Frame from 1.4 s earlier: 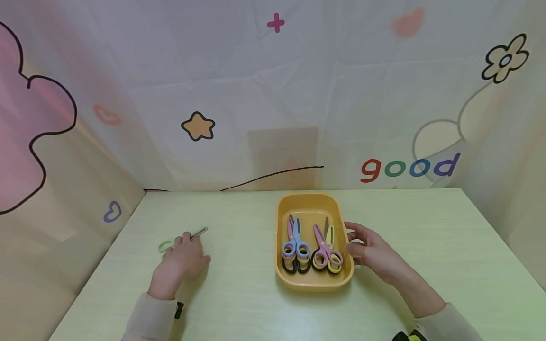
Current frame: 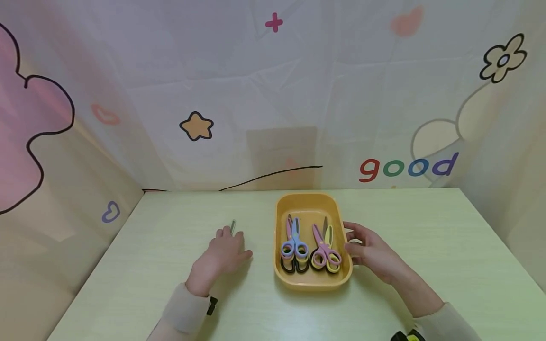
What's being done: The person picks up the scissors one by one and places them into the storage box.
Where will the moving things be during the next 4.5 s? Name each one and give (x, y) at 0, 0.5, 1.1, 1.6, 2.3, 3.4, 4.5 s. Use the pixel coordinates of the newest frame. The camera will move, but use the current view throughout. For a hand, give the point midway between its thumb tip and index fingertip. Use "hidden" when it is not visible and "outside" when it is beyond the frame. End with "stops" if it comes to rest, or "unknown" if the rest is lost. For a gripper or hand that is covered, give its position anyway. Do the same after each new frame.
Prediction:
light green scissors: (230, 232) (228, 234) (228, 234) (230, 231) (229, 230) (239, 215) (279, 214)
left hand: (250, 239) (242, 242) (239, 243) (241, 242) (240, 242) (250, 232) (287, 232)

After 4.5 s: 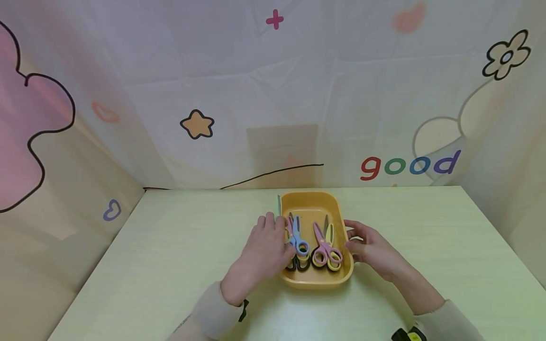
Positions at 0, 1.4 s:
light green scissors: (280, 212) (293, 225)
left hand: (288, 230) (304, 237)

